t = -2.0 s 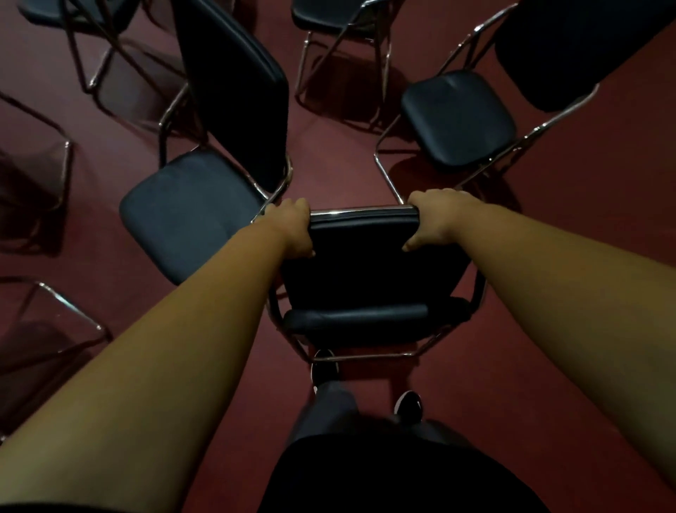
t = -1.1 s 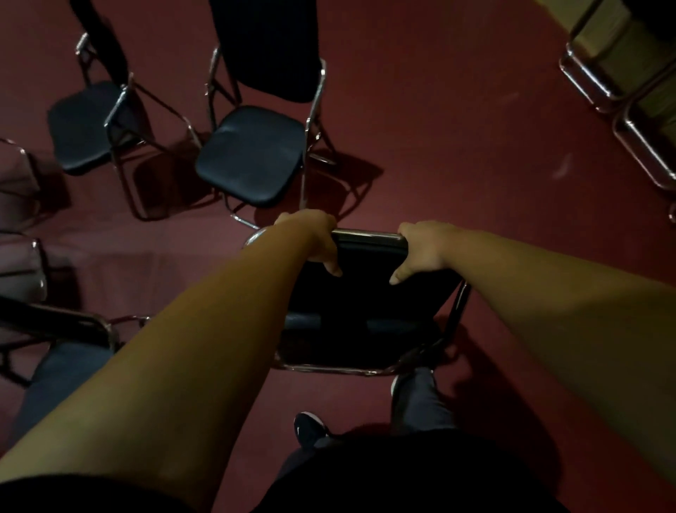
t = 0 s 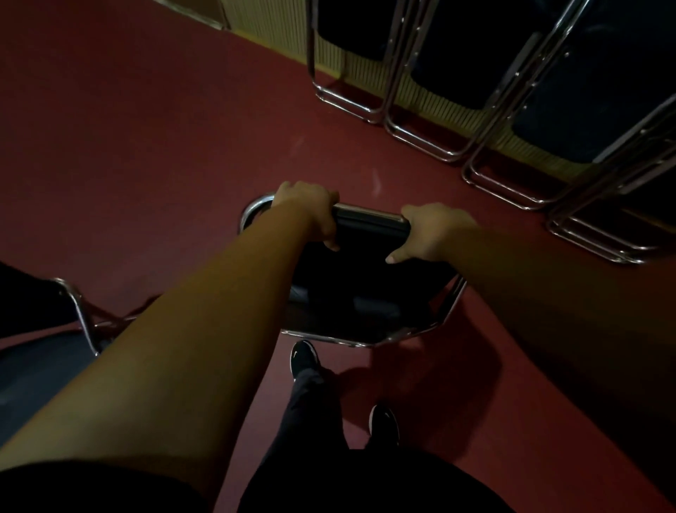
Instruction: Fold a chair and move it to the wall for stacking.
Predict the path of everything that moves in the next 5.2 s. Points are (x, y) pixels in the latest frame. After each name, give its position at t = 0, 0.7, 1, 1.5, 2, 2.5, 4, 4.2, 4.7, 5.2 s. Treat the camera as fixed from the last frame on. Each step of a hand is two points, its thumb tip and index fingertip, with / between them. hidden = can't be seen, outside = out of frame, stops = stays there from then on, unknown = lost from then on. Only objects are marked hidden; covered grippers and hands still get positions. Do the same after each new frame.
black padded folding chair with chrome frame: (354, 277) (326, 267) (330, 264) (362, 193) (410, 126) (446, 119) (439, 116) (436, 108) (441, 106) (444, 113)
left hand: (340, 246)/(331, 208) (276, 207)/(266, 178) (306, 191)/(293, 166) (394, 77)/(389, 56) outside outside outside outside outside outside
right hand: (386, 263)/(405, 228) (316, 211)/(334, 177) (345, 191)/(360, 165) (440, 87)/(452, 75) (488, 1)/outside outside outside outside outside outside

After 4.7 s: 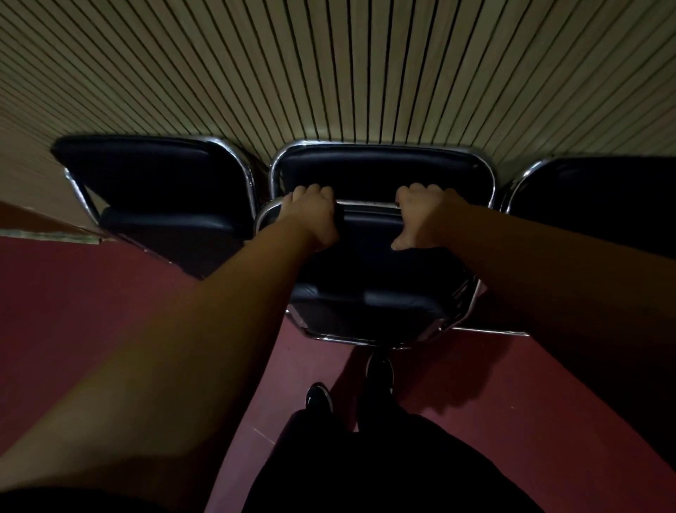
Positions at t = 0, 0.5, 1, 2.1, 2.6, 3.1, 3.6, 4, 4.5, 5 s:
left hand: (341, 233)/(325, 199) (209, 254)/(196, 243) outside outside outside outside outside outside outside outside
right hand: (389, 251)/(402, 202) (220, 248)/(229, 213) outside outside outside outside outside outside outside outside

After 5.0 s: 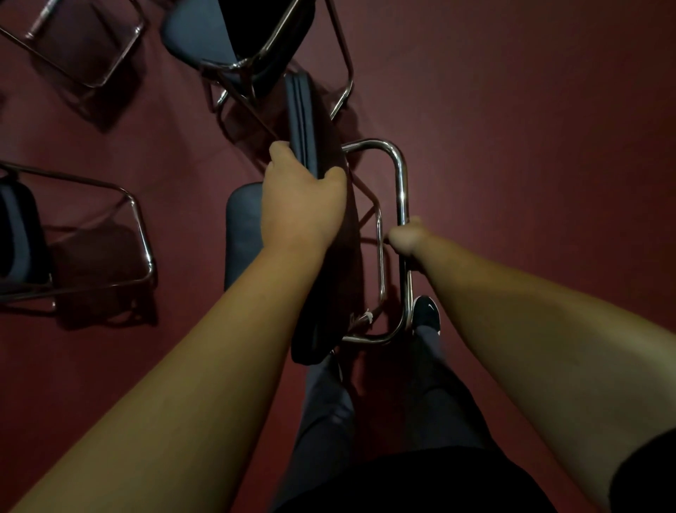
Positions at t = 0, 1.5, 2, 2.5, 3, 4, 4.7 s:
black padded folding chair with chrome frame: (317, 243) (285, 251) (284, 248) (270, 249) (290, 244) (401, 230) (407, 223)
left hand: (327, 168)/(302, 151) (237, 181)/(259, 184) (242, 181)/(263, 193) (202, 200)/(218, 208) (252, 188)/(282, 193) (432, 191)/(424, 181) (355, 229)/(327, 199)
right hand: (390, 240)/(404, 228) (259, 162)/(290, 207) (237, 159)/(293, 179) (182, 180)/(252, 195) (235, 164)/(286, 193) (507, 128)/(510, 154) (547, 113)/(540, 139)

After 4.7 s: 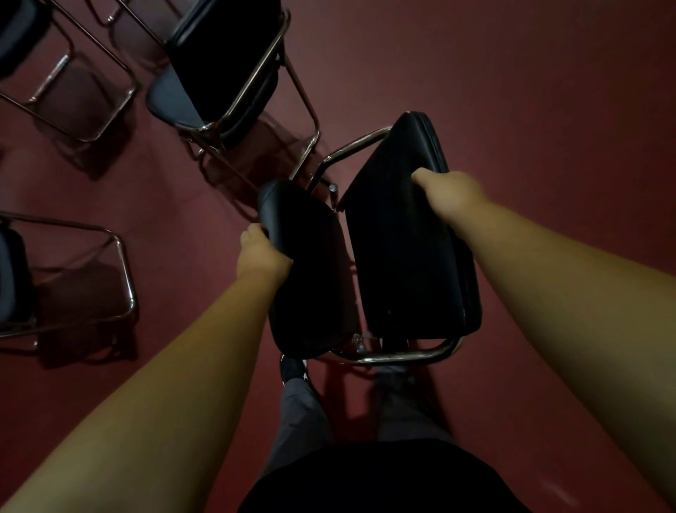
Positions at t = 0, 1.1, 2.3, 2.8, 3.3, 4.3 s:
black padded folding chair with chrome frame: (359, 254) (390, 253) (381, 185) (387, 157) (433, 223) outside
left hand: (289, 262)/(266, 237) (354, 246)/(335, 226) (348, 102)/(383, 46) (384, 76)/(408, 64) (458, 184)/(491, 143) outside
right hand: (415, 170)/(423, 187) (387, 173)/(430, 172) (367, 114)/(401, 96) (402, 112)/(452, 107) (471, 207)/(515, 215) outside

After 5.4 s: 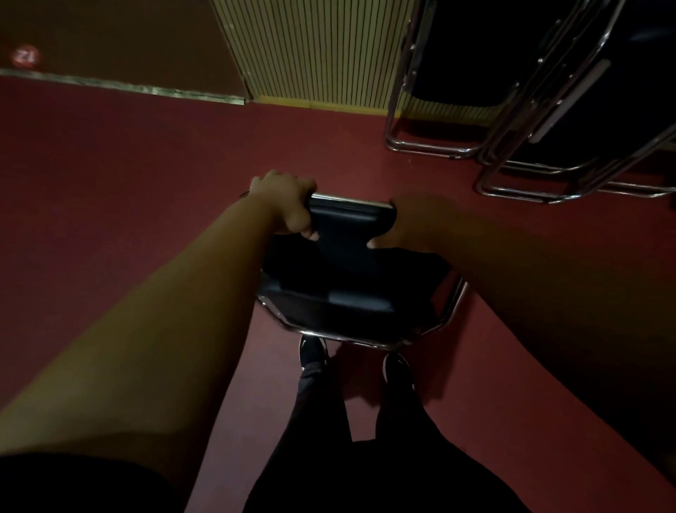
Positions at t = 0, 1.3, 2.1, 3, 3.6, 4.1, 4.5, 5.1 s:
black padded folding chair with chrome frame: (354, 273) (461, 191) (470, 124) (483, 84) (507, 31) (505, 17) (502, 22) (505, 38)
left hand: (318, 237)/(306, 197) (472, 126)/(456, 97) (465, 59)/(449, 26) (494, 5)/outside outside outside outside outside
right hand: (361, 252)/(386, 212) (516, 141)/(522, 113) (520, 54)/(538, 33) outside outside outside outside outside

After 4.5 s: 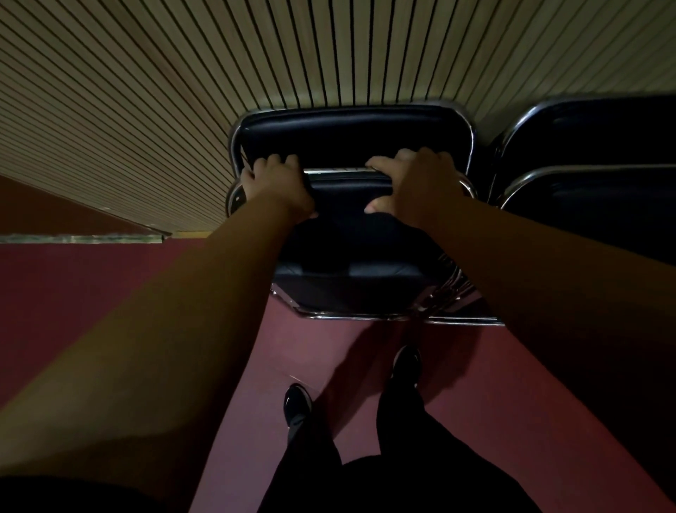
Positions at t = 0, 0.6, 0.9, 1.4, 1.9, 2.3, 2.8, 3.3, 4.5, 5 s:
black padded folding chair with chrome frame: (354, 249) (360, 268) (360, 268) (360, 268) (360, 268) hidden hidden hidden hidden hidden
left hand: (316, 212)/(293, 164) (421, 145)/(412, 132) (456, 150)/(448, 156) (642, 333)/(628, 343) outside outside outside unknown
right hand: (365, 209)/(371, 161) (464, 140)/(469, 126) (555, 161)/(551, 155) outside outside outside outside unknown

